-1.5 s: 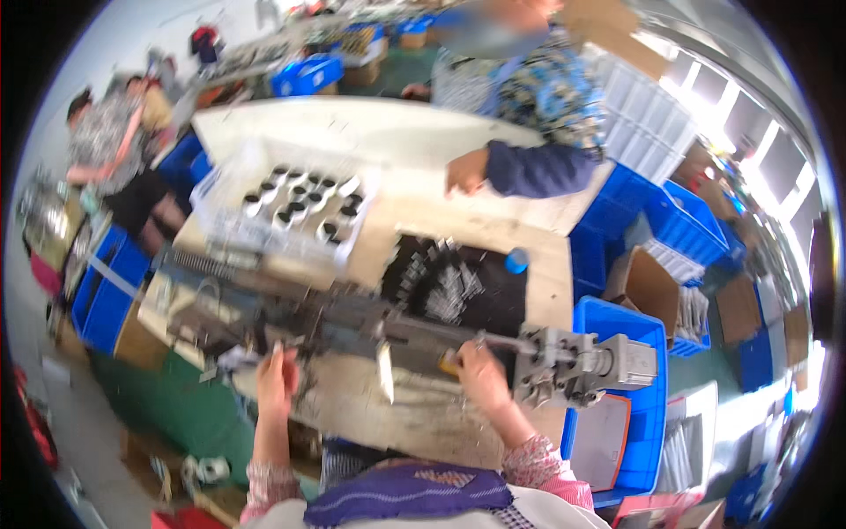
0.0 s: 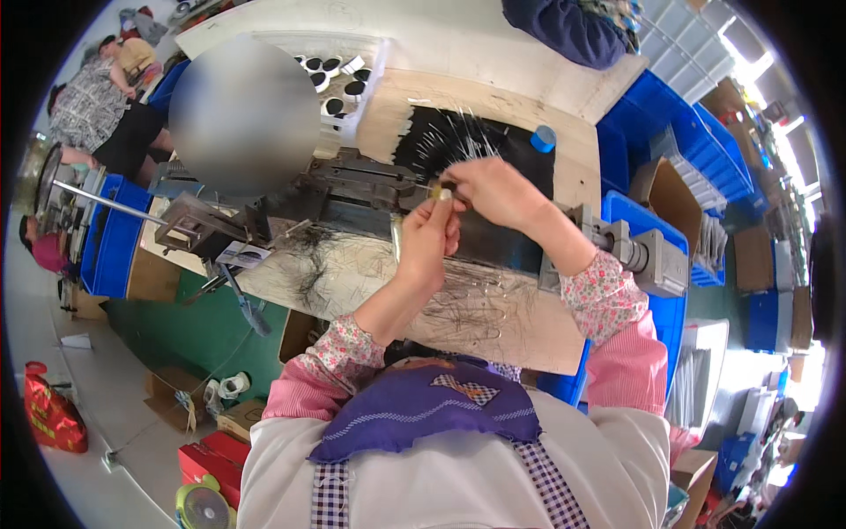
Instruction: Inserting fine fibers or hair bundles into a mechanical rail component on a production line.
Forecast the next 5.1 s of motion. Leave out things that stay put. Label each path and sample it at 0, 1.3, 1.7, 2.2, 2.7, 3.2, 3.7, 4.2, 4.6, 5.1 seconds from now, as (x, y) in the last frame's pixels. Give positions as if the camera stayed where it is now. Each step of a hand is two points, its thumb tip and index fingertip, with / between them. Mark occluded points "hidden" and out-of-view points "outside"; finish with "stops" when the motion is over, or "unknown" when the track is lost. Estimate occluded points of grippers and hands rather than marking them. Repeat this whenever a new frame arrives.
yellow bristle holder: (439, 192) (451, 201) (441, 193) (436, 185) (443, 192) (440, 188) (454, 204) (474, 229) stops
flat metal plate: hidden (437, 185) (444, 185) (427, 201) (448, 181) hidden hidden hidden hidden (501, 249)
blue lever handle: (247, 308) (247, 308) (247, 308) (247, 308) (247, 308) (247, 308) (247, 308) (247, 308) (218, 328) (234, 322)
left hand: (446, 194)/(459, 211) (387, 194)/(450, 189) (385, 189)/(450, 189) (377, 192)/(439, 188) (379, 192)/(445, 188) (375, 187)/(442, 189) (424, 199)/(444, 204) (337, 298)/(310, 261) (231, 335)/(191, 329) (398, 296)/(406, 292)
right hand: (460, 189)/(453, 184) (460, 187)/(452, 179) (477, 196)/(466, 189) (456, 201)/(445, 197) (475, 192)/(468, 186) (496, 209)/(489, 180) (496, 308)/(492, 292) (500, 337)/(502, 331) (537, 288)/(537, 282) (496, 247)/(491, 219)

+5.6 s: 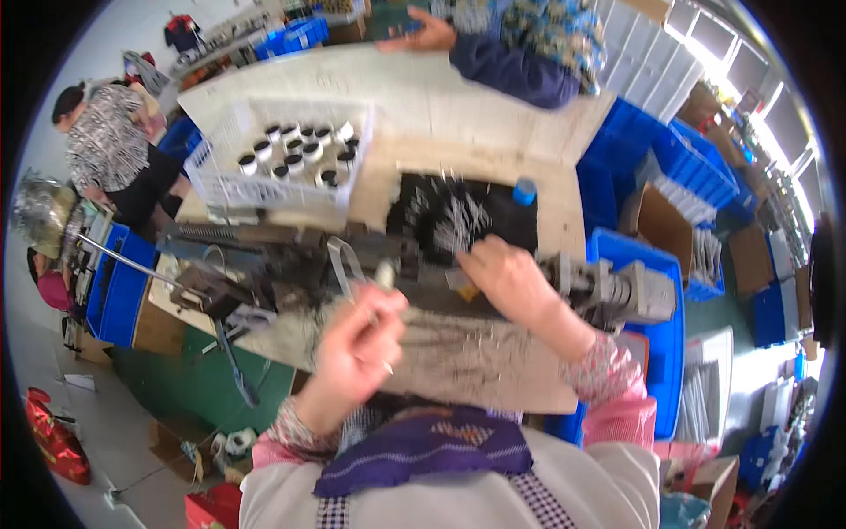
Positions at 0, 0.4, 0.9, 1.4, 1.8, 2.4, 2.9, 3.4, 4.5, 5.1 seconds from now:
yellow bristle holder: (468, 290) (468, 290) (468, 290) (468, 290) (468, 290) (464, 281) (472, 295) (462, 284) (451, 254) (448, 254)
flat metal plate: (457, 278) (459, 271) (461, 263) (423, 248) (418, 249) hidden hidden hidden (463, 225) (461, 226)
silver clamp lever: (383, 278) (333, 290) (333, 290) (333, 290) (384, 286) (390, 309) stops
bent wire brush core: (345, 268) (425, 334) hidden hidden hidden (416, 262) stops
left hand: (368, 286)/(374, 302) (421, 350)/(424, 360) (436, 262)/(429, 263) (351, 279)/(365, 302) (403, 287)/(414, 290) (221, 374)/(215, 371) (292, 299)/(315, 307) (419, 278)/(427, 301) (434, 256)/(449, 270) (434, 258)/(445, 271)
right hand: (478, 276)/(467, 258) (483, 216)/(487, 213) (465, 262)/(466, 253) (415, 256)/(421, 248) (410, 258)/(413, 253) (467, 288)/(472, 274) (470, 285)/(482, 283) (461, 283)/(472, 276) (452, 243)/(446, 241) (449, 249)/(442, 247)

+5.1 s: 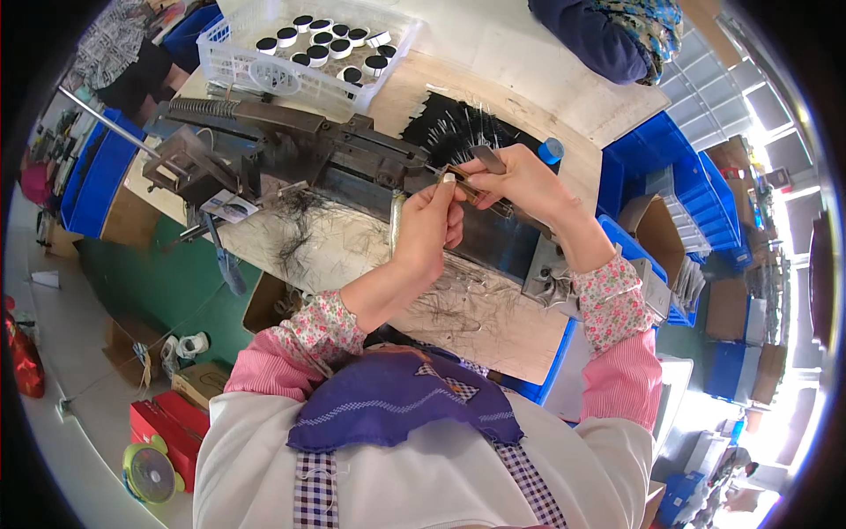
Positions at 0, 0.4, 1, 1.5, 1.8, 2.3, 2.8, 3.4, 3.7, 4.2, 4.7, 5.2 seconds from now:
yellow bristle holder: (463, 184) (462, 177) (446, 176) (451, 182) (449, 177) (448, 175) (449, 175) (447, 182) (450, 174) (452, 175) (458, 202) (476, 223)
flat metal plate: (488, 159) (494, 149) (466, 171) (448, 168) (452, 170) (453, 170) (478, 182) (447, 171) (496, 153) hidden hidden hidden
left hand: (451, 182)/(458, 199) (448, 178)/(456, 198) (393, 158)/(460, 172) (395, 170)/(458, 178) (398, 162)/(464, 177) (398, 161)/(461, 173) (402, 165)/(460, 174) (399, 160)/(458, 172) (391, 161)/(451, 170) (386, 158)/(448, 173) (432, 204)/(445, 206) (255, 266)/(219, 230)
right hand: (469, 178)/(459, 174) (472, 170)/(459, 166) (490, 188)/(477, 161) (473, 177)/(469, 170) (485, 181)/(480, 173) (482, 179)/(477, 174) (499, 189)/(494, 181) (475, 182)/(466, 174) (500, 164)/(502, 148) (492, 224)/(488, 174) (475, 328)/(482, 314) (473, 322)/(483, 318)

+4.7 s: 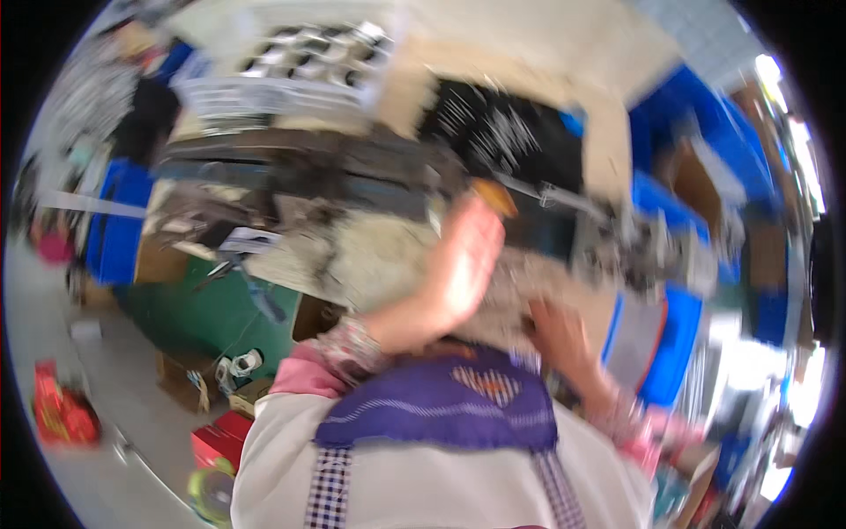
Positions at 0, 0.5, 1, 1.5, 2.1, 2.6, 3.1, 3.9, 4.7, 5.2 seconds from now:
yellow bristle holder: (493, 197) (516, 215) stops
flat metal plate: hidden hidden hidden (561, 206) (513, 219) (507, 175) (511, 177) (520, 181) (474, 170) hidden
silver clamp lever: (436, 216) (436, 216) (436, 216) (449, 233) (363, 208) (363, 208) (363, 208) (363, 208) (433, 223) (435, 233)
bent wire brush core: hidden hidden hidden hidden (496, 181) (493, 148) hidden hidden hidden hidden
bent wire brush core: hidden hidden hidden hidden (246, 261) hidden hidden (503, 171) (502, 179) (501, 184)
left hand: (467, 204)/(480, 203) (296, 287)/(254, 260) (336, 289)/(299, 256) (442, 258)/(447, 265) (275, 254)/(293, 279) (456, 296)/(471, 319) (421, 289)/(444, 303) (484, 191)/(481, 187) (452, 223)/(432, 210) unknown
right hand: (525, 322)/(531, 306) (523, 317)/(532, 311) (562, 289)/(560, 286) (569, 205)/(560, 187) (536, 220)/(527, 201) (516, 170)/(503, 169) (489, 124)/(499, 115) (516, 193)/(522, 179) (481, 170)/(467, 158) (729, 354)/(728, 274)

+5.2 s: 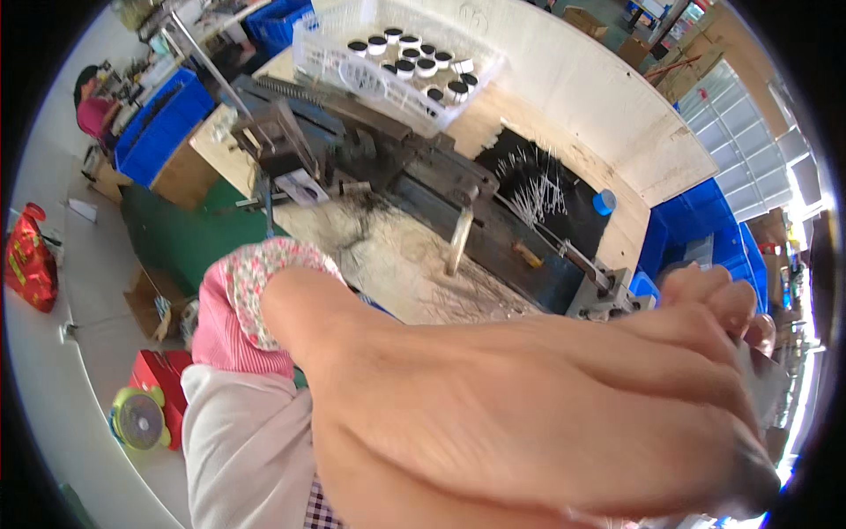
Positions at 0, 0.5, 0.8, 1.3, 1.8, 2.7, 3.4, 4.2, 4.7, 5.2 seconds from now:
yellow bristle holder: (527, 255) (527, 255) (527, 255) (527, 255) (527, 255) (515, 252) (504, 272) (559, 237) (516, 225) (507, 210)
flat metal plate: (763, 377) (696, 444) (639, 472) hidden hidden (527, 249) (507, 260) (557, 218) (523, 205) (545, 181)
left hand: (562, 521)/(707, 449) outside (219, 382)/(240, 416) (261, 312)/(264, 341) (266, 284)/(275, 317) (327, 225)/(334, 249) (324, 204)/(334, 216) (497, 213)/(501, 232) (500, 218)/(506, 237) (461, 185)/(517, 212)
right hand: (689, 342)/(687, 278) (696, 423)/(701, 398) (722, 490)/(697, 491) (599, 514)/(586, 472) outside/(361, 466) (524, 257)/(533, 245) (515, 275)/(520, 266) (573, 237)/(574, 228) (521, 216)/(513, 213) (552, 200)/(551, 178)

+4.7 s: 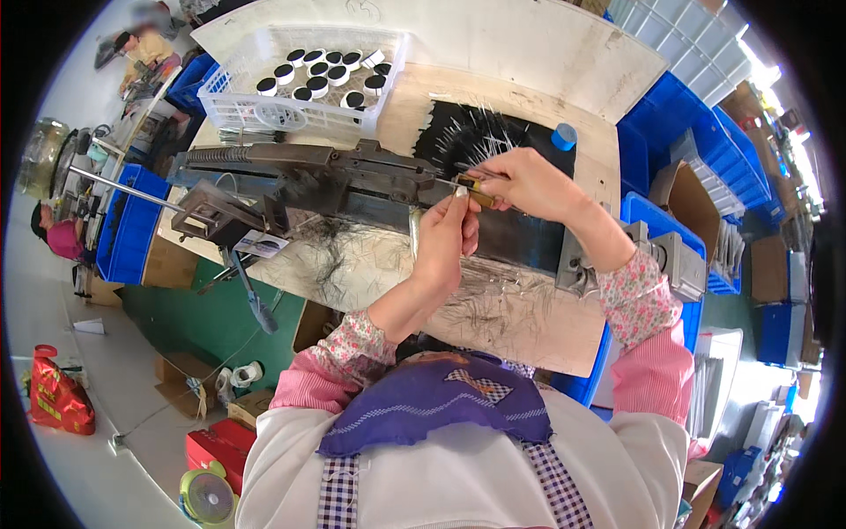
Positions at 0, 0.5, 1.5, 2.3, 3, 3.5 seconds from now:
yellow bristle holder: (481, 196) (467, 186) (465, 184) (463, 185) (486, 224) (486, 224)
flat metal plate: (484, 172) (497, 140) (470, 178) hidden hidden hidden
blue lever handle: (260, 309) (260, 309) (260, 309) (260, 309) (260, 309) (229, 313)
left hand: (464, 193)/(476, 210) (412, 173)/(480, 181) (414, 177)/(476, 180) (396, 171)/(456, 180) (430, 314)/(460, 284) (244, 320)/(208, 310)
right hand: (484, 184)/(476, 183) (510, 157)/(503, 134) (503, 186)/(492, 178) (512, 222)/(500, 175) (475, 301)/(480, 297) (528, 287)/(537, 289)

